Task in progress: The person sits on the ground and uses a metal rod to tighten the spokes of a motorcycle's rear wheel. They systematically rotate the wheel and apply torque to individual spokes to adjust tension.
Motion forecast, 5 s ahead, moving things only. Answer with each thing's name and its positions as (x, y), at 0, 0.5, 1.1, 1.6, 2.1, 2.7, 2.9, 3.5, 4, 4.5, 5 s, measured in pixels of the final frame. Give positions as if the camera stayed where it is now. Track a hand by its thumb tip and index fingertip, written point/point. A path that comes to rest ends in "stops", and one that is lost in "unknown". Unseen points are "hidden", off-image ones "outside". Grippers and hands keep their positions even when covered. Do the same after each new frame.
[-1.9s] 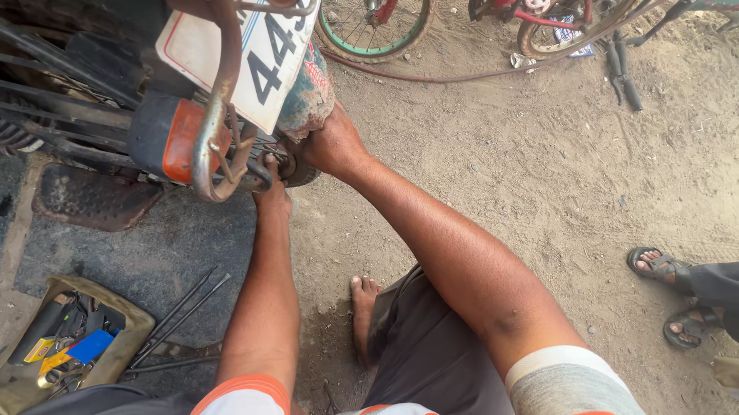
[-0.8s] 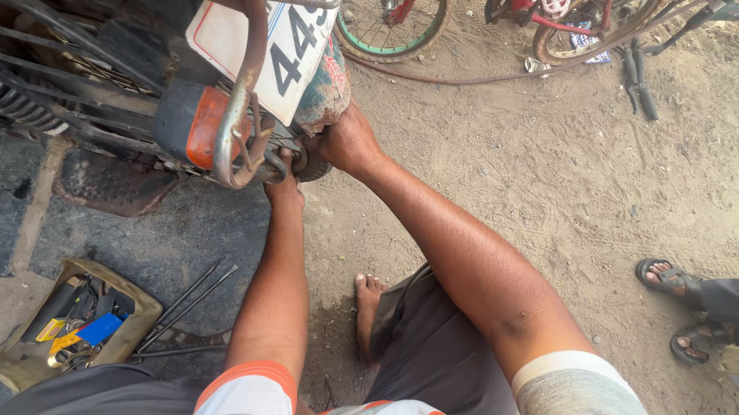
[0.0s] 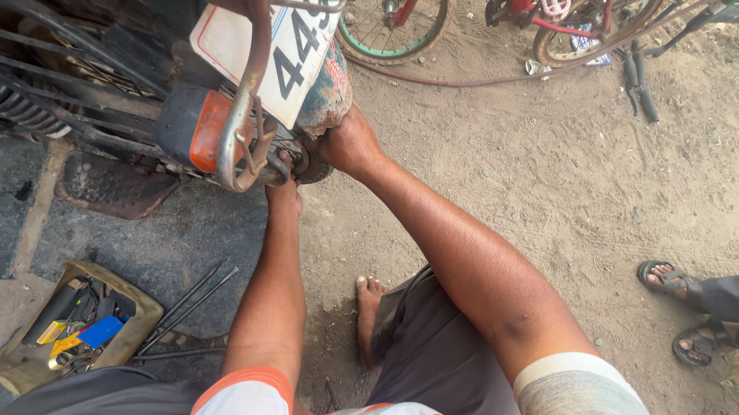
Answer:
left hand: (285, 144)/(285, 144) (279, 144)/(274, 145) (293, 156)/(290, 153) (299, 155)/(290, 149) (297, 160)/(282, 151) (277, 147)/(268, 143) (282, 146)/(275, 144) (284, 146)/(277, 142) (285, 146)/(286, 139) (296, 173)/(279, 167) (294, 169)/(282, 150)
right hand: (303, 141)/(306, 104) (301, 147)/(305, 111) (303, 147)/(308, 109) (303, 143)/(308, 104) (304, 146)/(308, 109) (309, 153)/(312, 116) (309, 154)/(313, 115) (306, 151)/(311, 112) (308, 150)/(310, 112) (312, 154)/(309, 115) (312, 159)/(313, 113)

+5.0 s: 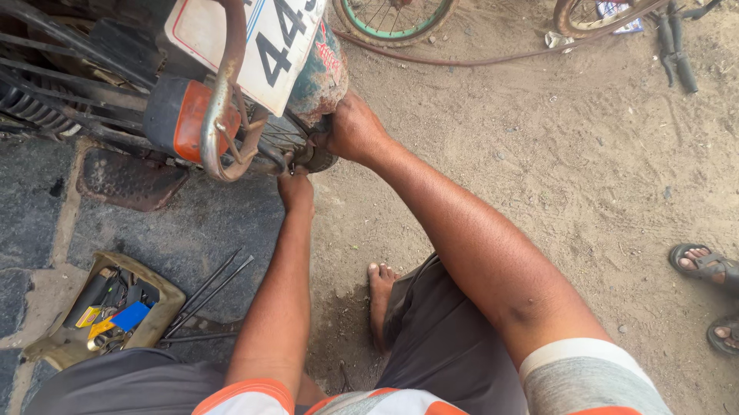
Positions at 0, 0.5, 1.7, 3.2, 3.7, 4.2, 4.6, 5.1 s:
spoked motorcycle rear wheel: (299, 145) (299, 144) (295, 142) (301, 143) (209, 96) (259, 92) (265, 84) (279, 84)
left hand: (300, 156)/(288, 137) (290, 154)/(292, 152) (278, 142)/(275, 135) (285, 134)/(274, 130) (299, 144)/(291, 141) (287, 145)/(276, 137) (285, 144)/(269, 131) (254, 154)/(230, 140)
right hand: (314, 144)/(313, 97) (314, 143)/(312, 95) (314, 142)/(312, 101) (316, 140)/(327, 98) (363, 100)/(341, 97) (342, 104)/(348, 96) (328, 112)/(351, 101) (360, 112)/(395, 98)

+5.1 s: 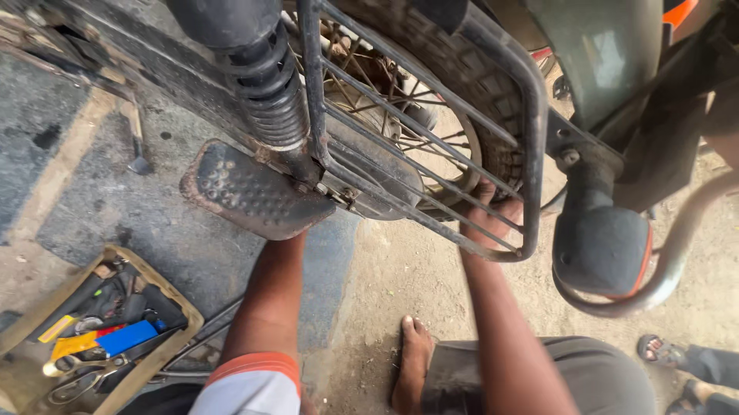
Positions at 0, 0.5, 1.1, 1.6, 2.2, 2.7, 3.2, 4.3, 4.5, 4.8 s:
spoked motorcycle rear wheel: (398, 115) (395, 115) (392, 121) (391, 109) (392, 108) (388, 108) (393, 111) (424, 165) (406, 178) (406, 178)
metal rod (tire lever): (219, 315) (219, 315) (219, 315) (219, 315) (219, 315) (219, 315) (219, 315) (215, 322) (242, 298) (374, 296)
left hand: (322, 168)/(297, 143) (301, 164)/(278, 140) (317, 153)/(297, 132) (315, 157)/(299, 137) (320, 158)/(307, 141) (335, 165)/(324, 149) (341, 164)/(332, 150) (252, 274)/(251, 270) (263, 268)/(261, 261) (363, 266)/(359, 251)
right hand: (485, 178)/(519, 176) (489, 190)/(506, 178) (479, 150)/(500, 146) (474, 147)/(497, 140) (485, 177)/(502, 166) (487, 157)/(495, 161) (483, 173)/(517, 177) (418, 215)/(433, 200) (413, 231)/(412, 226) (352, 308)/(358, 280)

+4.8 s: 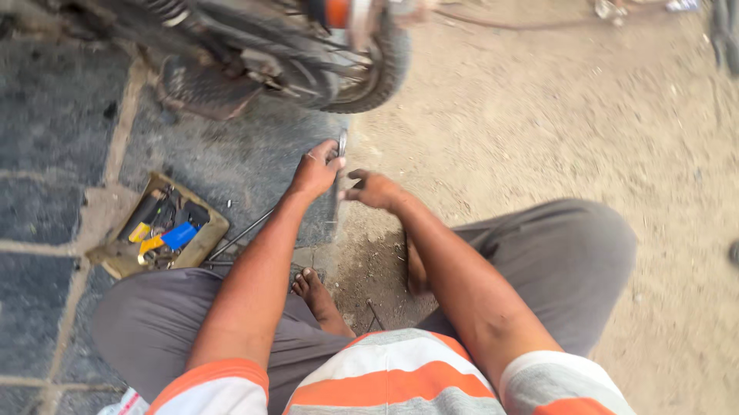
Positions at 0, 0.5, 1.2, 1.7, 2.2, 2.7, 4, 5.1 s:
spoked motorcycle rear wheel: (341, 63) (341, 63) (358, 63) (360, 69) (357, 72) (354, 75) (359, 70) (362, 73)
metal rod (tire lever): (339, 173) (413, 164) (457, 130) (472, 88) (455, 74) (449, 60) (414, 77) (387, 86)
left hand: (343, 161)/(341, 152) (332, 141)/(329, 118) (372, 63)/(334, 31) (355, 36)/(310, 15) (348, 37)/(318, 9) (342, 25)/(314, 4) outside (333, 16)/(341, 4)
right hand: (337, 197)/(345, 177) (400, 175)/(396, 174) (438, 159)/(431, 159) (423, 128)/(419, 117) (419, 120)/(417, 119) (415, 110)/(412, 113) (375, 129)/(374, 121) (347, 132)/(343, 134)

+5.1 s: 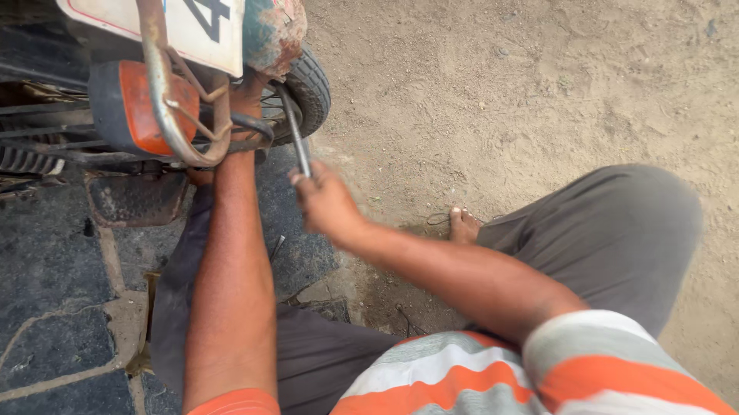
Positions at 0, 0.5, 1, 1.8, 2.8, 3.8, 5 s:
spoked motorcycle rear wheel: (290, 101) (289, 98) (283, 96) (191, 76) (203, 80) (180, 91) (230, 94)
metal rod (tire lever): (298, 141) (308, 138) (297, 142) (312, 150) (310, 148) (305, 151) (301, 154)
left hand: (229, 63)/(234, 44) (233, 59)/(236, 41) (241, 63)/(233, 47) (304, 57)/(292, 43) (276, 28)/(277, 24) (280, 29)/(239, 12) (295, 64)/(264, 35)
right hand: (295, 179)/(293, 182) (310, 171)/(313, 177) (294, 172)/(296, 177) (302, 170)/(301, 175) (303, 171)/(304, 177) (297, 175)/(298, 180) (289, 173)/(291, 180)

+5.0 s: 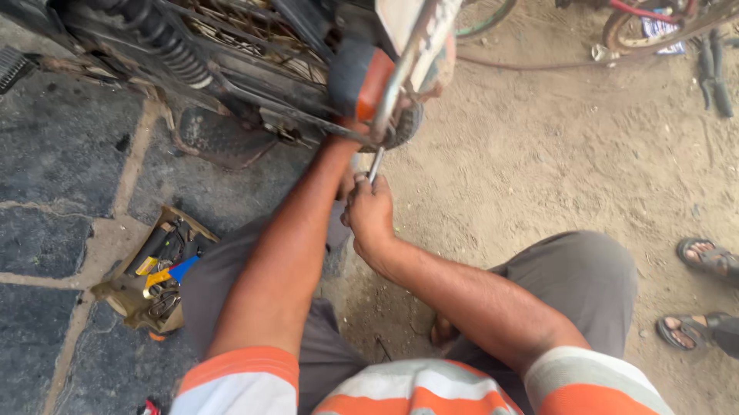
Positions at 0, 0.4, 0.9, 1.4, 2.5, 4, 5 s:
spoked motorcycle rear wheel: (341, 92) (378, 117) (380, 120) (380, 115) (371, 128) (372, 123) (373, 121)
metal rod (tire lever): (376, 164) (363, 156) (374, 155) (374, 157) (347, 161) (320, 160) (310, 146)
left hand: (405, 94)/(391, 63) (388, 85)/(360, 47) (396, 110)/(358, 61) (394, 103)/(365, 56) (353, 110)/(332, 79) (371, 135)/(364, 115) (291, 158)/(276, 149)
right hand: (359, 174)/(357, 181) (351, 167)/(359, 161) (357, 180)/(350, 185) (355, 178)/(356, 170) (317, 179)/(326, 178) (276, 162)/(284, 147) (276, 151)/(306, 140)

